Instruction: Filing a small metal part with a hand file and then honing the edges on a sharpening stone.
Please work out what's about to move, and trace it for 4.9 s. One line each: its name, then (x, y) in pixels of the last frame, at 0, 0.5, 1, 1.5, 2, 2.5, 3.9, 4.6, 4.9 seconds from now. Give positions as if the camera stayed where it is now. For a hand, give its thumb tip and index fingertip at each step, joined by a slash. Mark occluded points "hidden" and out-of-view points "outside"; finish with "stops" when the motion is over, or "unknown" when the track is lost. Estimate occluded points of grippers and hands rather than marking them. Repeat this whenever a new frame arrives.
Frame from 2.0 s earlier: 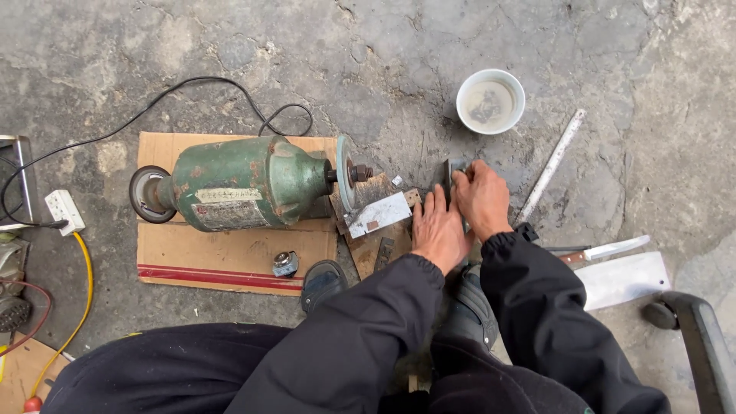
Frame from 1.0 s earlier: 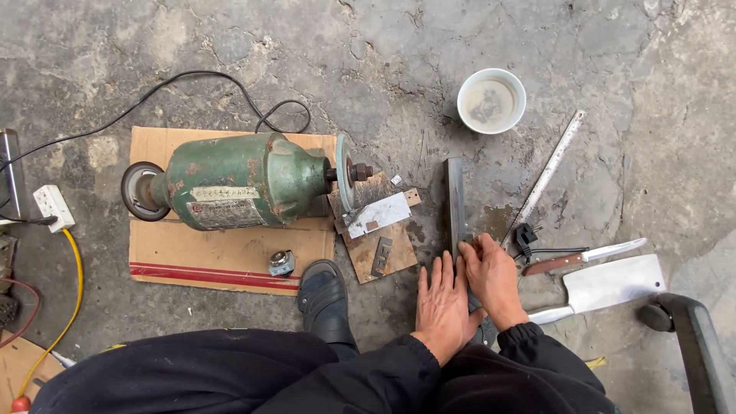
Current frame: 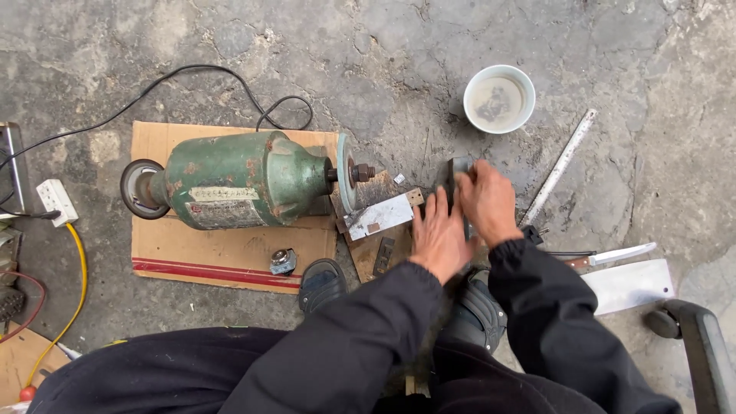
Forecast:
small flat metal blade: (457, 192) (461, 237) (457, 243) (460, 190) (459, 194) (458, 244) (459, 242) (462, 245) (459, 179)
left hand: (478, 239)/(456, 193) (481, 287)/(460, 238) (476, 294)/(451, 242) (481, 244)/(458, 196) (478, 242)/(458, 194) (478, 294)/(454, 244) (481, 293)/(456, 243) (483, 294)/(459, 246) (482, 230)/(457, 184)
right hand: (458, 179)/(471, 186) (459, 224)/(473, 232) (460, 230)/(470, 236) (464, 179)/(476, 189) (464, 179)/(474, 189) (459, 232)/(470, 238) (461, 230)/(471, 237) (461, 232)/(474, 240) (464, 167)/(474, 175)

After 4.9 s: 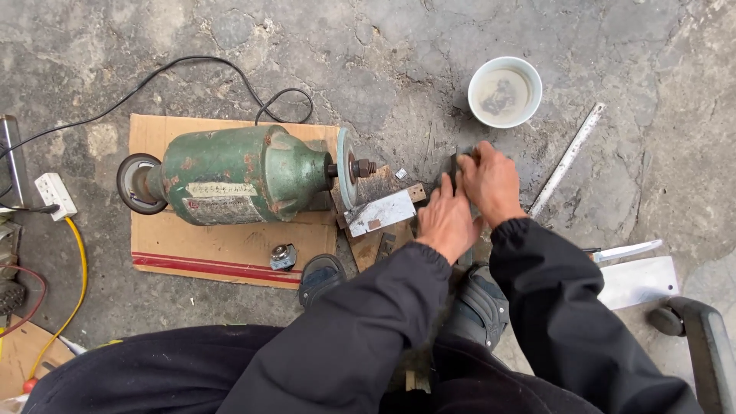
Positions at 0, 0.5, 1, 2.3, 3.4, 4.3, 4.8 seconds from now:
small flat metal blade: (458, 173) (463, 229) (458, 226) (459, 172) (463, 240) (463, 195) (462, 251)
left hand: (481, 223)/(456, 177) (483, 278)/(459, 229) (482, 279)/(457, 229) (486, 229)/(457, 180) (485, 294)/(461, 243) (479, 243)/(459, 197) (480, 303)/(457, 251)
right hand: (462, 160)/(473, 168) (463, 216)/(474, 223) (460, 213)/(470, 222) (462, 163)/(473, 171) (464, 230)/(475, 236) (465, 181)/(476, 190) (465, 238)/(476, 245)

